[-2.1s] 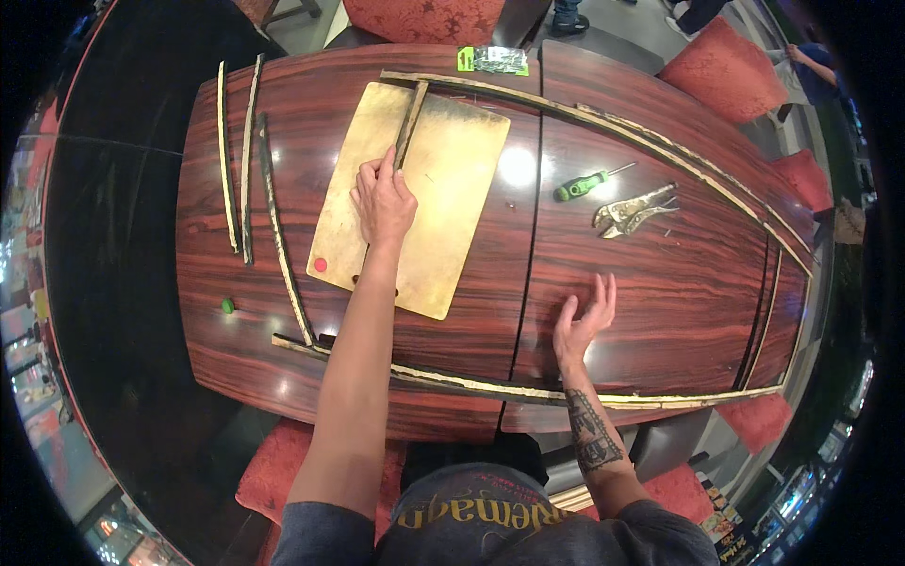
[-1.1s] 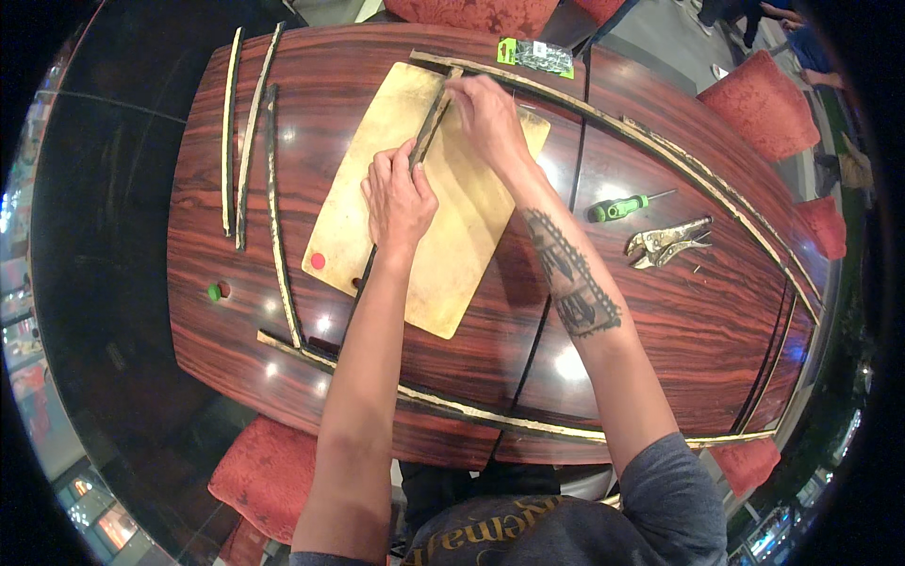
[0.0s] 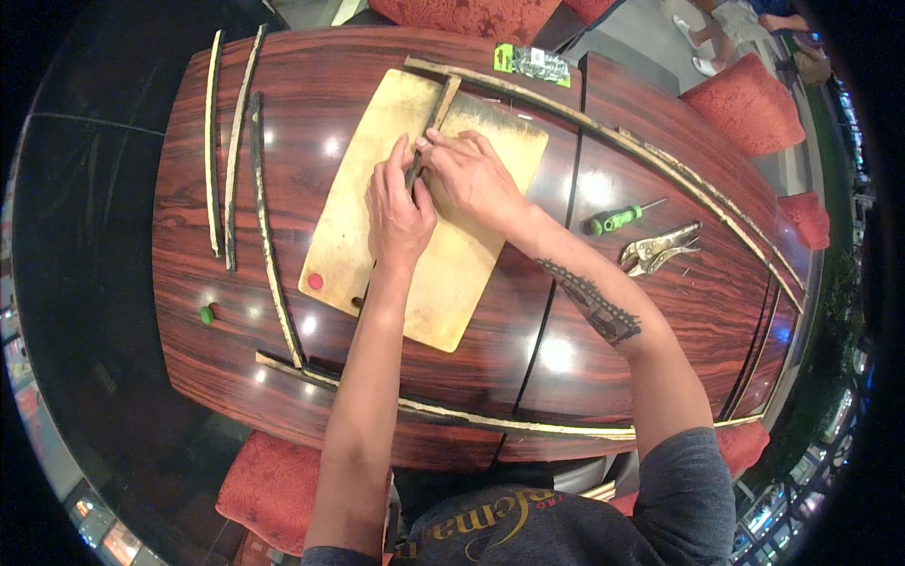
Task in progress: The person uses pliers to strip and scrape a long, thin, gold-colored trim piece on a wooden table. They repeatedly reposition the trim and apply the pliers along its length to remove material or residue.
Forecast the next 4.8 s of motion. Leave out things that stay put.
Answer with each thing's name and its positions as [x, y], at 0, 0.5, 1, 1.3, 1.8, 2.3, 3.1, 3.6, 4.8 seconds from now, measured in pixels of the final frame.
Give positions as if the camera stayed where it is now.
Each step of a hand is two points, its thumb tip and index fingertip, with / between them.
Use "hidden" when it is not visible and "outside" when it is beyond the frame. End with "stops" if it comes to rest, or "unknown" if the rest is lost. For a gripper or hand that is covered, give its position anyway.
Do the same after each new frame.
short dark and gold trim strip: [423, 153] [424, 157] [419, 160] [421, 160] [422, 160] [435, 138] [439, 134] [434, 134] [426, 151]
left hand: [420, 183]/[405, 137] [424, 175]/[395, 131] [420, 176]/[381, 132] [425, 172]/[387, 125] [428, 173]/[381, 128] [430, 164]/[413, 137] [440, 162]/[423, 140] [429, 171]/[416, 141] [426, 170]/[408, 160]
right hand: [432, 178]/[426, 154] [434, 162]/[428, 149] [433, 162]/[426, 147] [436, 160]/[429, 148] [440, 161]/[434, 152] [445, 151]/[439, 139] [463, 147]/[443, 135] [440, 165]/[427, 149] [457, 137]/[453, 133]

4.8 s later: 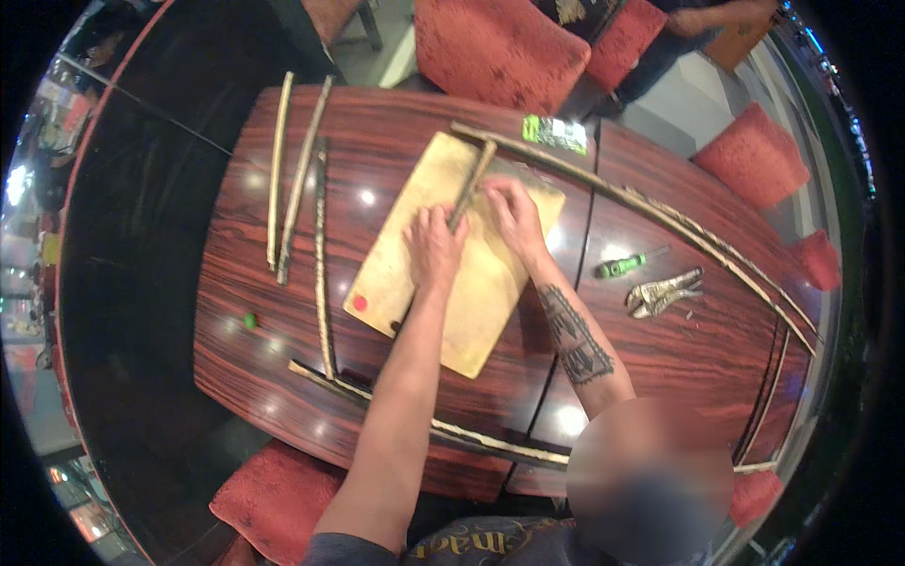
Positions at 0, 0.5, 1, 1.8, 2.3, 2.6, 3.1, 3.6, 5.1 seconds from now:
short dark and gold trim strip: [464, 202] [461, 204] [461, 199] [463, 200] [466, 196] [471, 191] [468, 191] [466, 191] [472, 184]
left hand: [462, 219]/[448, 209] [464, 218]/[449, 197] [462, 215]/[446, 204] [468, 210]/[449, 169] [462, 213]/[451, 174] [467, 212]/[459, 169] [467, 210]/[448, 162] [462, 208]/[449, 187] [462, 191]/[455, 189]
right hand: [491, 191]/[488, 188] [463, 190]/[464, 186] [492, 140]/[498, 133] [494, 141]/[500, 140] [494, 145]/[499, 142] [497, 142]/[500, 138] [477, 201]/[480, 194] [463, 195]/[467, 194] [687, 299]/[675, 274]

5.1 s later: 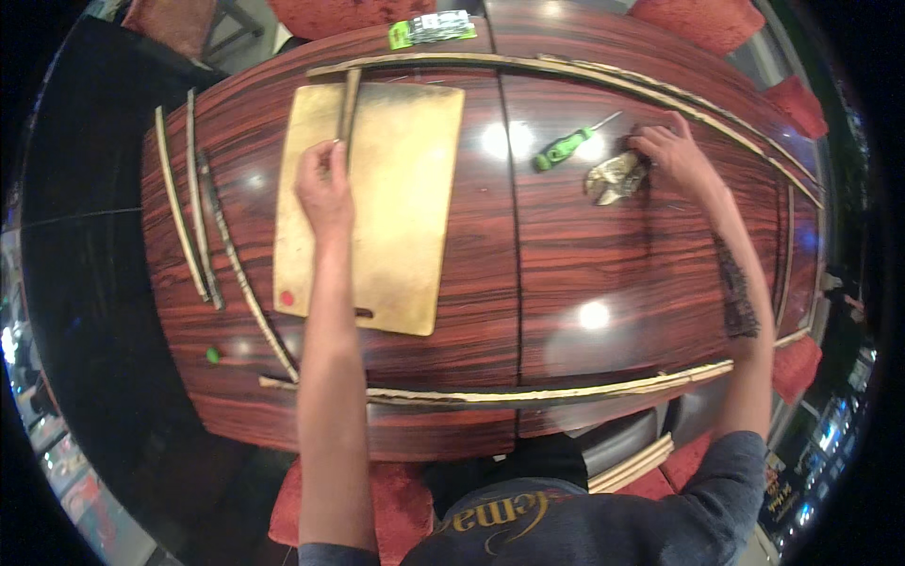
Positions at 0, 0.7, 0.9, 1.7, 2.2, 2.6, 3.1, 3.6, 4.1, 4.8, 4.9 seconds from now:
metal locking pliers: [624, 173] [621, 163] [552, 194] [371, 139] [377, 148] stops
short dark and gold trim strip: [345, 133] [336, 142] [336, 144] [338, 155] stops
left hand: [337, 145]/[331, 146] [327, 154]/[329, 151] [327, 155]/[330, 153] [326, 154]/[326, 152] [323, 154]/[320, 154] [324, 154]/[320, 149] [328, 153]/[325, 149] [332, 157]/[311, 139] [326, 156]/[325, 146] stops
right hand: [656, 165]/[630, 139] [629, 199]/[609, 195] [560, 252]/[553, 212] [403, 183]/[399, 135] [409, 186]/[402, 145] [409, 185]/[404, 146] [409, 191]/[408, 152] [408, 187]/[404, 146] [407, 191]/[405, 152] stops

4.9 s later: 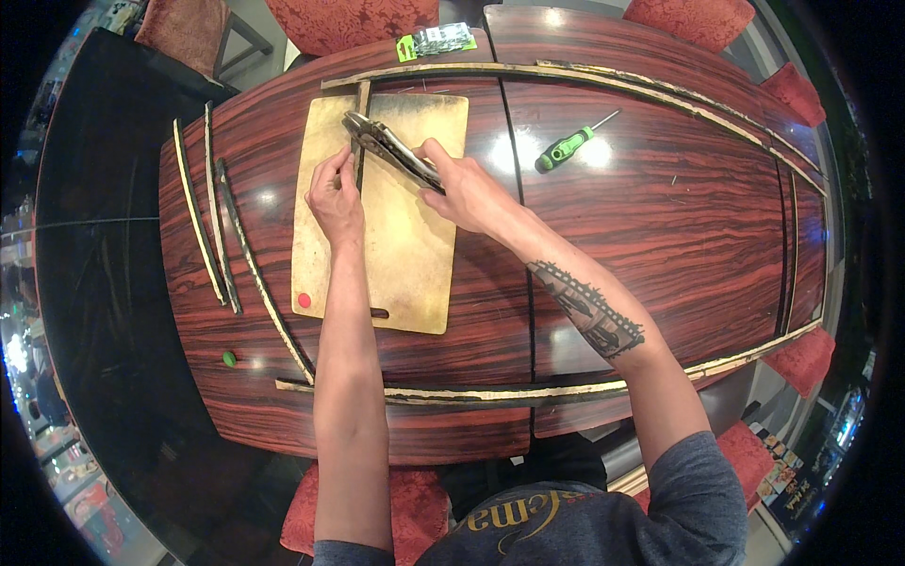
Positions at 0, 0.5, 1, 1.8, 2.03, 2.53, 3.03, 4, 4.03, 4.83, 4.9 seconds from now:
metal locking pliers: [394, 151] [394, 151] [394, 152] [396, 148] [389, 139] [376, 151] [379, 145] [380, 127] [379, 137] [371, 132] [374, 147]
left hand: [347, 158]/[346, 147] [345, 157]/[345, 150] [343, 159]/[343, 151] [351, 160]/[327, 143] [352, 160]/[326, 142] [354, 160]/[328, 141] [357, 158]/[332, 140] [356, 159]/[332, 151] stops
right hand: [424, 194]/[424, 157] [425, 197]/[425, 160] [425, 194]/[425, 158] [427, 186]/[424, 148] [422, 179]/[415, 136] [412, 187]/[398, 147] [413, 182]/[403, 143] [411, 177]/[401, 137] [411, 176]/[401, 137] [406, 172]/[393, 129] [410, 180]/[394, 140]

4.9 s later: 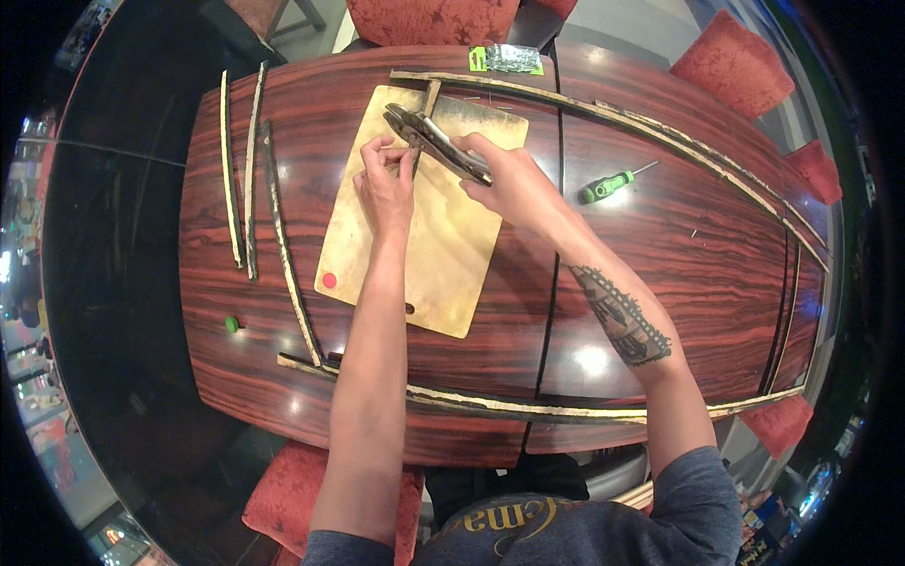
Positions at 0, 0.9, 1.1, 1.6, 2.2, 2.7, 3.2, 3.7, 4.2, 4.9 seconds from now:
metal locking pliers: [438, 144] [438, 145] [444, 116] [442, 129] [447, 126] [441, 140] [443, 118] [438, 127] [437, 143] [444, 119]
right hand: [466, 184]/[459, 143] [466, 180]/[458, 138] [465, 173]/[461, 131] [468, 173]/[462, 132] [469, 172]/[468, 129] [466, 174]/[460, 132] [462, 171]/[461, 126] [461, 174]/[457, 133] [469, 175]/[460, 135] [463, 169]/[459, 123]

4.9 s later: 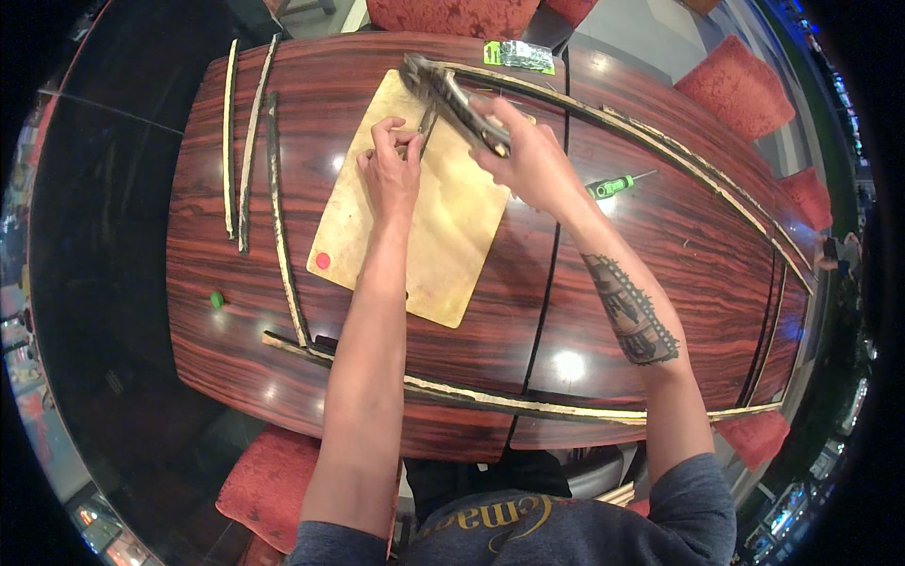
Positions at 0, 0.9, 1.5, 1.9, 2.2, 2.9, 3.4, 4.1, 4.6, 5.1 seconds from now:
metal locking pliers: [457, 105] [454, 103] [458, 108] [459, 88] [463, 93] [444, 132] [455, 94] [445, 132] [461, 93] [458, 137]
right hand: [471, 156]/[471, 110] [470, 152]/[474, 104] [476, 163]/[477, 120] [472, 154]/[478, 105] [474, 159]/[479, 113] [468, 164]/[469, 120] [471, 160]/[476, 116] [471, 166]/[473, 121] [471, 162]/[475, 116] [479, 184]/[477, 142]

